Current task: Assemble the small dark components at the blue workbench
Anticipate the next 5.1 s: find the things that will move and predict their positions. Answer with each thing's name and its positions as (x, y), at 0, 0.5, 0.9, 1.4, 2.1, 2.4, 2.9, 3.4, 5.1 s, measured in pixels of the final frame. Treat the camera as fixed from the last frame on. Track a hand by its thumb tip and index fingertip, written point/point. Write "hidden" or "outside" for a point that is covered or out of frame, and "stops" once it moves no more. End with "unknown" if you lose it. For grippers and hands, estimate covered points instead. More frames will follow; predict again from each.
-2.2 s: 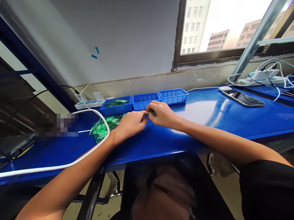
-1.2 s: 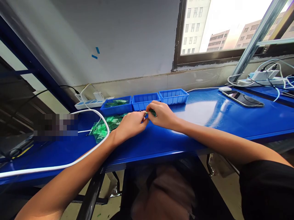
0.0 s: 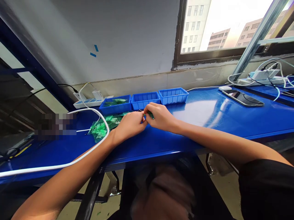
left hand: (146, 120)/(145, 122) (146, 121)/(145, 126) (149, 118)/(148, 119) (149, 119)/(149, 120) (147, 121)/(147, 124) (147, 122)/(146, 124) (145, 114)/(146, 117) (143, 112)/(144, 115) unknown
right hand: (148, 115)/(143, 115) (148, 116)/(143, 114) (151, 112)/(146, 111) (151, 113)/(147, 111) (151, 115)/(146, 113) (150, 117)/(145, 114) (149, 112)/(145, 108) (148, 112)/(148, 112) (149, 111)/(146, 112)

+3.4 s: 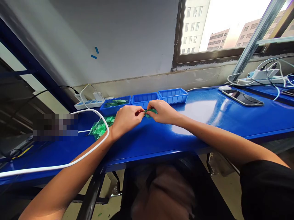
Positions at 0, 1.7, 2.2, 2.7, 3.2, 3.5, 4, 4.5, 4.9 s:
small green plastic bag: (150, 112) (147, 115) (148, 118) (146, 119) (153, 98) (157, 84) (152, 103) (151, 104) (154, 103)

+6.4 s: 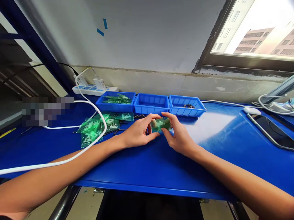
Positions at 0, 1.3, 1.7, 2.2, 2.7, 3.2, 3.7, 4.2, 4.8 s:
left hand: (158, 133)/(161, 121) (158, 131)/(161, 117) (158, 132)/(161, 121) (156, 131)/(160, 120) (153, 128)/(157, 126) (157, 133)/(161, 131) (155, 133)/(156, 134) (154, 134)/(152, 135) (153, 135)/(151, 135)
right hand: (163, 130)/(160, 115) (162, 130)/(160, 115) (161, 131)/(160, 119) (159, 132)/(159, 118) (159, 131)/(160, 126) (160, 131)/(160, 126) (159, 133)/(157, 127) (158, 134)/(155, 130) (158, 134)/(155, 127)

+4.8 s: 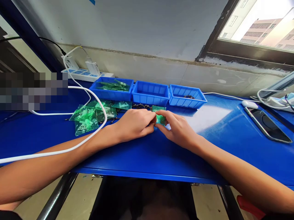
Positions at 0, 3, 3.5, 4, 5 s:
small green plastic bag: (160, 117) (160, 111) (160, 111) (153, 118) (121, 87)
right hand: (157, 124)/(155, 116) (160, 118)/(159, 114) (159, 118)/(157, 114) (160, 119)/(155, 116) (154, 121)/(151, 117)

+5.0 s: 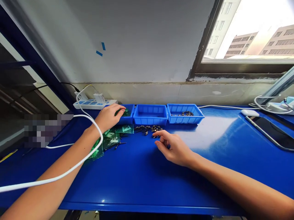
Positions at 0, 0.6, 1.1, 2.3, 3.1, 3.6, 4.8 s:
left hand: (123, 109)/(125, 110) (144, 128)/(146, 129) (141, 132)/(141, 130) (153, 142)/(155, 145) (155, 146)/(151, 147) (154, 143)/(149, 147) (156, 143)/(150, 149)
right hand: (156, 143)/(152, 138) (157, 146)/(155, 147) (156, 149)/(153, 149) (159, 143)/(155, 146) (157, 143)/(165, 150) (158, 148)/(162, 149) (159, 146)/(168, 150)

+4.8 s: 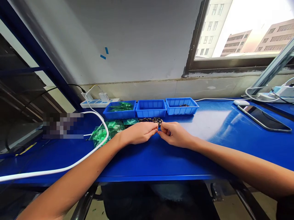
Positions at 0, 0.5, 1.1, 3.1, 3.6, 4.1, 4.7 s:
small dark component with metal tip: (159, 128) (160, 128) (160, 128) (155, 132) (155, 133) (155, 131) (161, 122)
right hand: (160, 133)/(167, 135) (158, 135)/(165, 137) (163, 132)/(169, 135) (157, 133)/(164, 136) (158, 133)/(163, 138) (157, 131)/(164, 136) (161, 123)/(166, 131)

